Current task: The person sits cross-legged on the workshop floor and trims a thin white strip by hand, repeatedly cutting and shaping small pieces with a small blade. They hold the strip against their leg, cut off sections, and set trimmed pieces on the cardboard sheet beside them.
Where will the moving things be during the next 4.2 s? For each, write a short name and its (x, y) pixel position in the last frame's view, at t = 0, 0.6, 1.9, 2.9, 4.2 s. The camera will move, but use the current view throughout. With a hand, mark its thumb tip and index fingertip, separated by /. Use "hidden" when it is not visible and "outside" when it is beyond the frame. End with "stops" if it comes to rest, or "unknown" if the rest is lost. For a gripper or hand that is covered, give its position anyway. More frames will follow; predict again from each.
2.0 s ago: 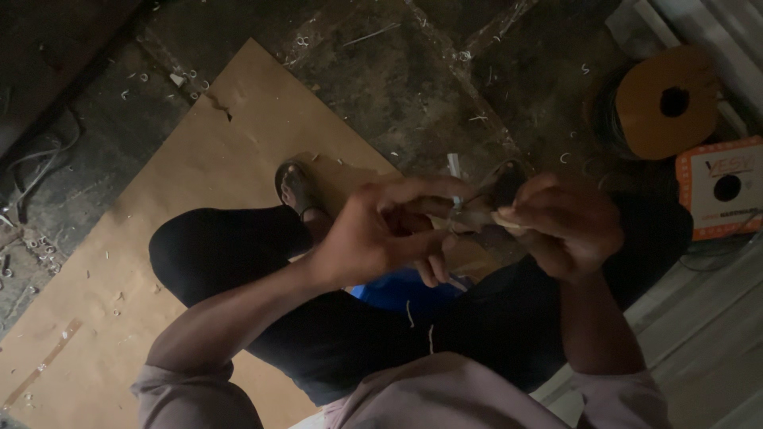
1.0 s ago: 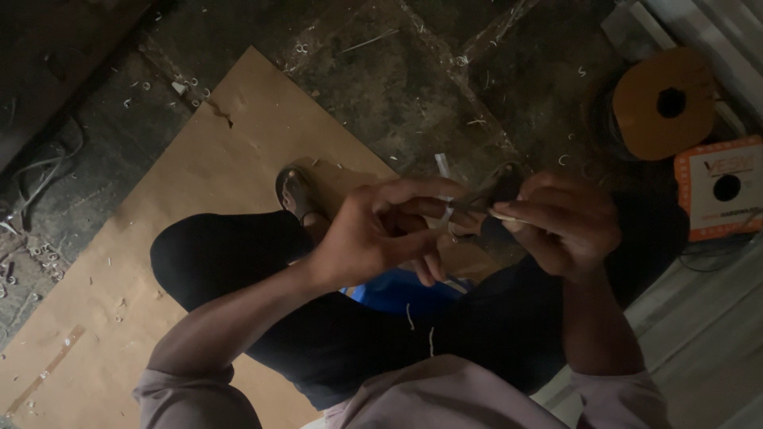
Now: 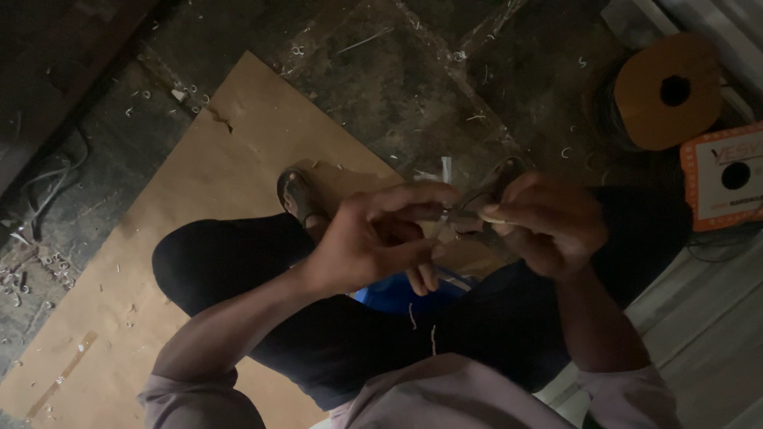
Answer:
thin white strip: (447, 197) (443, 173) (442, 170) (440, 171) (450, 229)
left hand: (434, 244)/(455, 189) (436, 247)/(461, 180) (440, 257)/(463, 175) (425, 244)/(449, 165) (441, 258)/(451, 228)
right hand: (497, 221)/(492, 209) (496, 225)/(490, 215) (489, 229)/(485, 216) (500, 214)/(498, 207) (462, 228)/(475, 206)

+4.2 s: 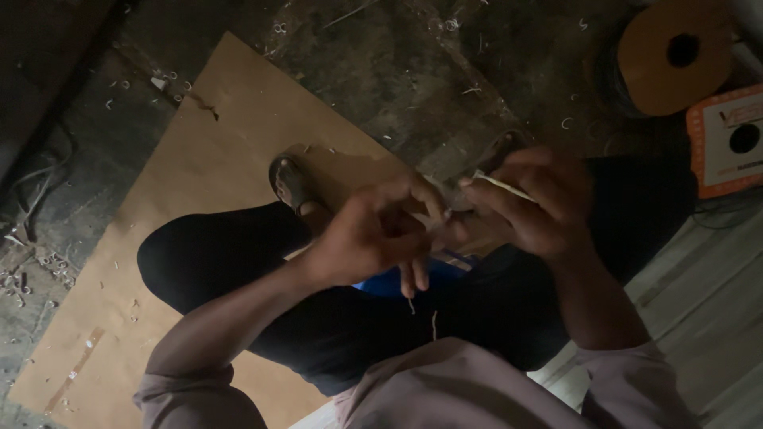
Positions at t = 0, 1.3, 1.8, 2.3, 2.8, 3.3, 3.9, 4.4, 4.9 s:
thin white strip: (444, 209) (439, 192) (454, 203) (453, 188) (424, 161) (431, 163) (433, 179) (423, 181) (419, 177)
small blade with taped handle: (479, 184) (463, 186) (480, 201) (493, 183) (457, 225) (458, 214) (471, 204) (519, 167) (478, 202)
left hand: (435, 240)/(444, 208) (420, 207)/(420, 178) (430, 232)/(452, 212) (429, 229)/(457, 197) (427, 226)/(458, 184) (424, 229)/(460, 180) (430, 223)/(455, 159) (417, 221)/(439, 148) (404, 210)/(436, 140)
right hand: (456, 206)/(468, 182) (454, 205)/(472, 188) (458, 205)/(483, 198) (472, 211)/(477, 184) (472, 219)/(465, 210) (473, 213)/(466, 205) (480, 204)/(472, 190) (537, 180)/(534, 170) (484, 205)/(473, 195)

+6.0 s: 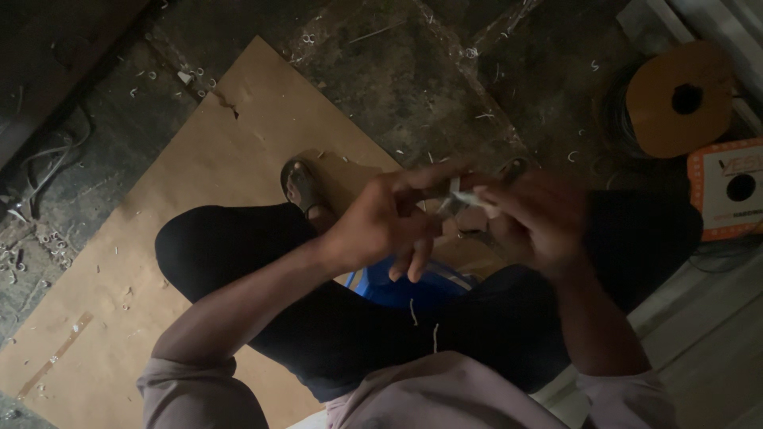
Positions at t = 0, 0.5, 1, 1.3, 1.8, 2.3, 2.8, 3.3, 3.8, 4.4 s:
thin white strip: (453, 193) (444, 186) (446, 187) (441, 169) (456, 183) (457, 184) (486, 161) (558, 159) (521, 145) (498, 172)
small blade with taped handle: (473, 200) (449, 197) (451, 197) (446, 195) (448, 229) (446, 227) (471, 209) (498, 190) (527, 169) hidden
left hand: (440, 222)/(465, 159) (433, 214)/(453, 154) (434, 214)/(455, 145) (432, 192)/(443, 134) (428, 234)/(447, 136) (425, 238)/(446, 133) (420, 230)/(430, 117) (419, 225)/(433, 135) (420, 187)/(431, 172) (429, 181)/(430, 173)
right hand: (490, 204)/(479, 190) (469, 213)/(466, 194) (462, 222)/(467, 195) (454, 220)/(455, 190) (456, 232)/(435, 235) (465, 220)/(453, 232) (492, 202)/(470, 197) (588, 153)/(580, 167) (595, 135)/(583, 153) (566, 135)/(551, 156)

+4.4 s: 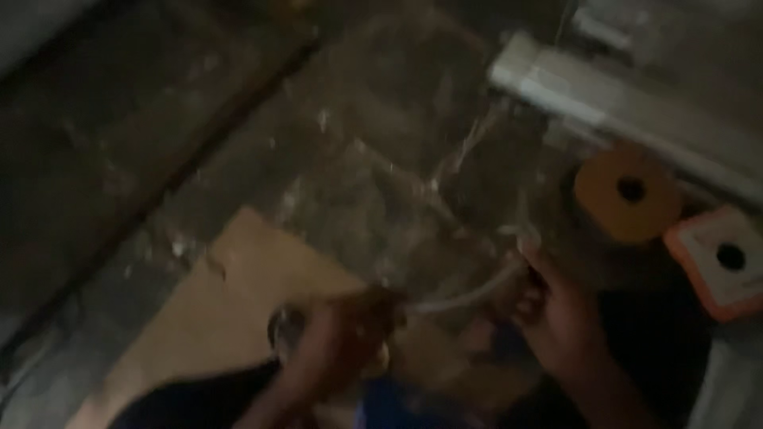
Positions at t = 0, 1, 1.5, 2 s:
thin white strip: (475, 296) (411, 270) (360, 246) (380, 277)
left hand: (402, 319)/(404, 310) (366, 276)/(386, 282) (361, 271)/(375, 275) (366, 276)/(385, 280)
right hand: (530, 246)/(523, 269) (449, 286)/(458, 307) (431, 297)/(428, 319) (434, 298)/(428, 310)

